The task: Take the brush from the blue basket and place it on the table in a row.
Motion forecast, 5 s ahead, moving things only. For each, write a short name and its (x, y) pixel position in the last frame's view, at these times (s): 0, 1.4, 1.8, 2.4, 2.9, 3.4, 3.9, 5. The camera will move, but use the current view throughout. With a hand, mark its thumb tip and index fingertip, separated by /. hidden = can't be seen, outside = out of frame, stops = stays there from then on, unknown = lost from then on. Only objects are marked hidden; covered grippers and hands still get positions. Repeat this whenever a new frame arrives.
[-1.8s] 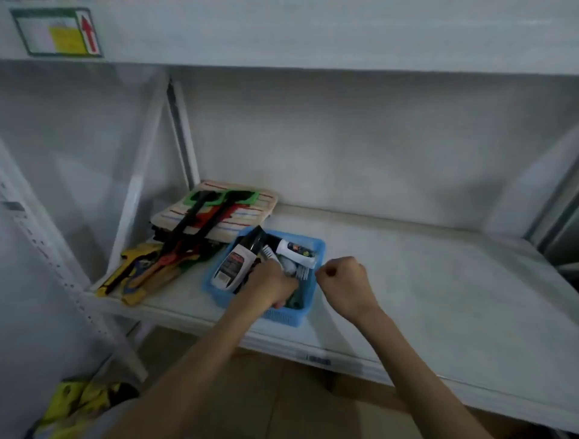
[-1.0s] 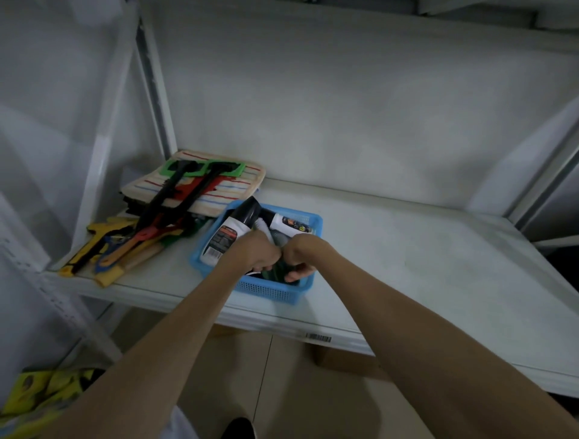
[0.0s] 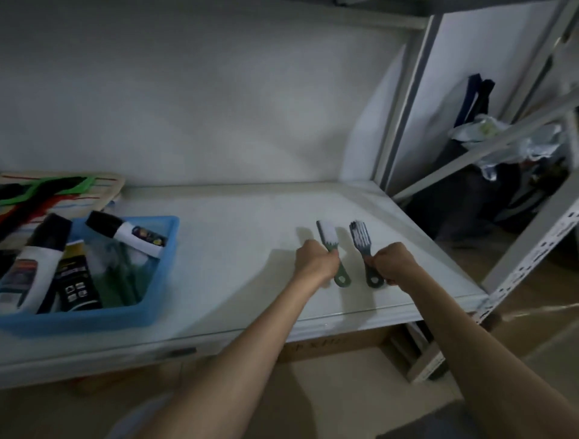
dark green brush with white bristles: (332, 253) (355, 258) stops
green brush with white bristles: hidden hidden hidden hidden (111, 287) (223, 207) (352, 241) (324, 251)
green brush with white bristles: hidden hidden hidden (68, 290) (52, 259) (160, 186) (332, 246) (335, 251)
left hand: (334, 250)/(329, 260) (131, 290)/(116, 288) (125, 285)/(115, 282) (42, 279)/(25, 275) (25, 262)/(0, 272) (145, 206)/(137, 221) (337, 259)/(329, 267) (109, 265)/(98, 267)
right hand: (365, 256)/(374, 269) (140, 269)/(142, 266) (134, 272)/(135, 276) (131, 288)/(136, 287) (123, 293)/(126, 305) (225, 200)/(236, 220) (353, 248)/(359, 258) (124, 263)/(129, 268)

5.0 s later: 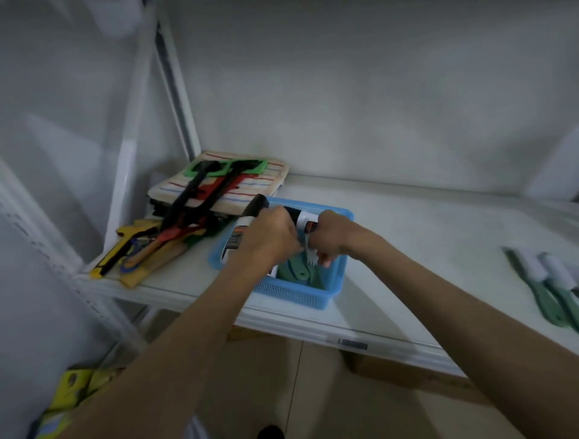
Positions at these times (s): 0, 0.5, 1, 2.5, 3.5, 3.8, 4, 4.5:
green brush with white bristles: (314, 267) (314, 264) (314, 261) (525, 284) stops
green brush with white bristles: (298, 263) (294, 254) (291, 245) (501, 280) stops
white detergent bottle with black cap: (242, 229) (242, 229) (242, 229) (242, 229) (236, 212) (245, 219) (245, 238) (245, 238)
black and yellow tube: (271, 237) (271, 237) (271, 237) (271, 237) (267, 224) (271, 218) (266, 255) (266, 255)
left hand: (302, 242)/(292, 242) (301, 260)/(296, 261) (292, 252)/(288, 258) (348, 214)/(338, 215) (272, 238)/(246, 216) (271, 240)/(268, 237) (284, 263)/(274, 255) (295, 267)/(287, 273)
right hand: (314, 243)/(318, 250) (316, 260)/(314, 272) (307, 257)/(304, 260) (432, 248)/(421, 254) (282, 269)/(290, 262) (288, 259)/(296, 267) (290, 250)/(292, 254) (301, 259)/(305, 267)

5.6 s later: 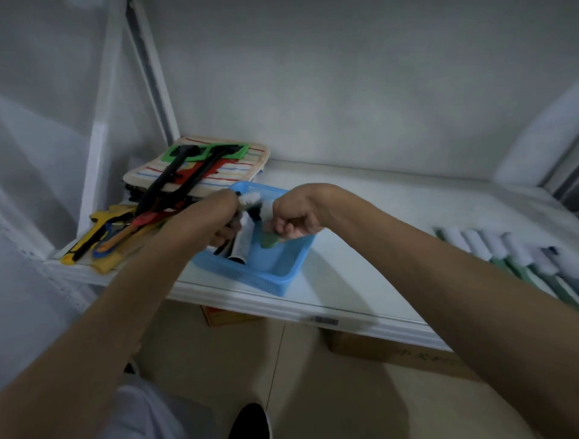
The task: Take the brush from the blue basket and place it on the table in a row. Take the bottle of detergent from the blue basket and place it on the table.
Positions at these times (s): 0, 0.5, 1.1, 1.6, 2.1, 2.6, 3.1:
green brush with white bristles: (269, 224) (449, 254) (442, 259) stops
dark green brush with white bristles: (242, 205) (407, 242) (415, 248) (412, 253) stops
white detergent bottle with black cap: (221, 221) (221, 221) (221, 221) (221, 221) (232, 214) (242, 222) (298, 147)
black and yellow tube: (242, 240) (242, 240) (242, 240) (242, 240) (247, 244) (259, 226) (363, 147)
left hand: (239, 206)/(236, 213) (406, 259)/(408, 263) (427, 260)/(415, 259) (232, 204)/(216, 198) (235, 212)/(224, 216) (238, 219)/(243, 222) (303, 151)/(300, 147)
right hand: (278, 230)/(269, 230) (450, 259)/(465, 274) (443, 263)/(458, 270) (331, 212)/(324, 225) (233, 255)/(239, 251) (249, 233)/(248, 236) (352, 164)/(353, 153)

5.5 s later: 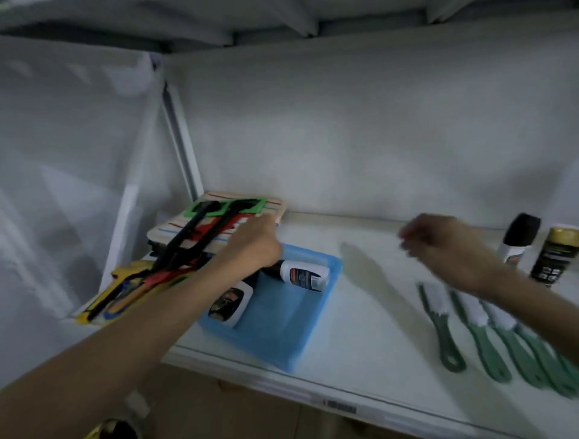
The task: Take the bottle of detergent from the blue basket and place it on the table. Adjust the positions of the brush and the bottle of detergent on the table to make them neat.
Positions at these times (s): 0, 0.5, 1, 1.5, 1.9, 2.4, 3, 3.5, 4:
green brush with white bristles: (480, 335) (480, 335) (480, 335) (480, 335) (480, 335) (480, 335) (479, 328) (438, 328) (407, 323)
dark green brush with white bristles: (441, 325) (441, 325) (441, 325) (441, 325) (441, 325) (441, 325) (443, 322) (398, 321) (362, 315)
white detergent bottle with black cap: (297, 273) (290, 272) (437, 206) (466, 238) stops
white detergent bottle with black cap: (234, 298) (244, 297) (344, 200) (432, 235) stops
left hand: (273, 246)/(271, 236) (272, 317)/(248, 304) (359, 225)/(350, 217) (443, 245)/(422, 231) (441, 250)/(419, 235) (439, 329)/(447, 311) (445, 365)/(467, 348) (396, 355)/(407, 343) (375, 347)/(372, 331)
right hand: (405, 245)/(390, 239) (280, 278)/(287, 263) (446, 214)/(440, 220) (482, 240)/(477, 244) (477, 252)/(471, 245) (531, 319)/(522, 334) (482, 358)/(485, 351) (440, 358)/(441, 363) (403, 342)/(403, 340)

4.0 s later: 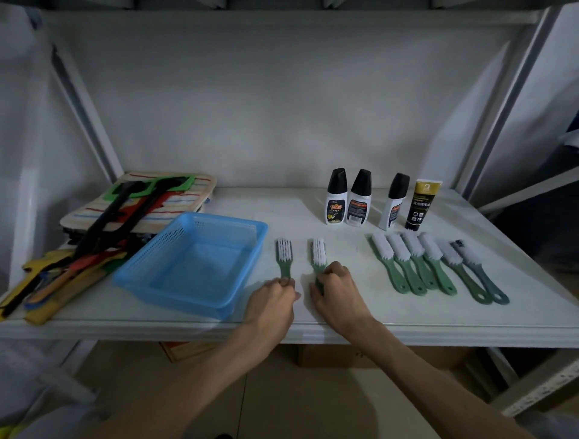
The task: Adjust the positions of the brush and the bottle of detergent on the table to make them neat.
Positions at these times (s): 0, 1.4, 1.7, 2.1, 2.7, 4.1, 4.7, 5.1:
green brush with white bristles: (437, 263) (437, 263) (437, 263) (437, 263) (437, 263) (423, 272) stops
green brush with white bristles: (419, 260) (419, 260) (419, 260) (419, 260) (419, 260) (403, 274) (392, 268) (391, 268)
green brush with white bristles: (405, 262) (392, 264) (367, 270) stops
green brush with white bristles: (389, 262) (373, 265) (347, 269) (338, 269) stops
left hand: (295, 287)/(294, 277) (381, 293)/(380, 276) (355, 299)/(357, 288) (348, 300)/(349, 287) (351, 295)/(350, 283) (418, 296)/(413, 295) (401, 292)/(403, 289) (429, 295)/(438, 284)
right hand: (315, 279)/(316, 279) (399, 282)/(408, 288) (371, 284)/(377, 295) (369, 280)/(375, 290) (367, 274)/(377, 288) (419, 284)/(431, 289) (424, 281)/(434, 287) (495, 263)/(495, 272)

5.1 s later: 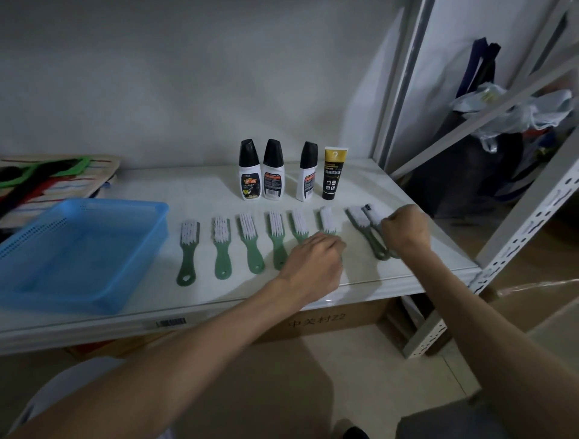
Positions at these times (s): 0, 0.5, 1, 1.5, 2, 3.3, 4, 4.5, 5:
white detergent bottle with black cap: (307, 171) (307, 171) (307, 171) (307, 171) (307, 171) (307, 171) (306, 172) (294, 171) (291, 171)
white detergent bottle with black cap: (273, 169) (273, 169) (273, 169) (273, 169) (272, 170) (254, 177) stops
white detergent bottle with black cap: (250, 169) (250, 169) (250, 169) (250, 169) (249, 170) (210, 178) (215, 185) stops
left hand: (330, 258)/(339, 247) (383, 254)/(377, 250) (375, 250)/(371, 247) (353, 196)/(349, 206) (257, 155)/(249, 137) (216, 171)/(210, 150) (242, 141)/(233, 110) (296, 151)/(293, 124) (296, 155)/(298, 144)
right hand: (390, 221)/(391, 230) (388, 238)/(397, 247) (387, 236)/(392, 245) (385, 208)/(393, 202) (271, 141)/(260, 125) (247, 181)/(252, 159) (287, 146)/(307, 138) (295, 151)/(294, 142) (332, 163)/(335, 151)

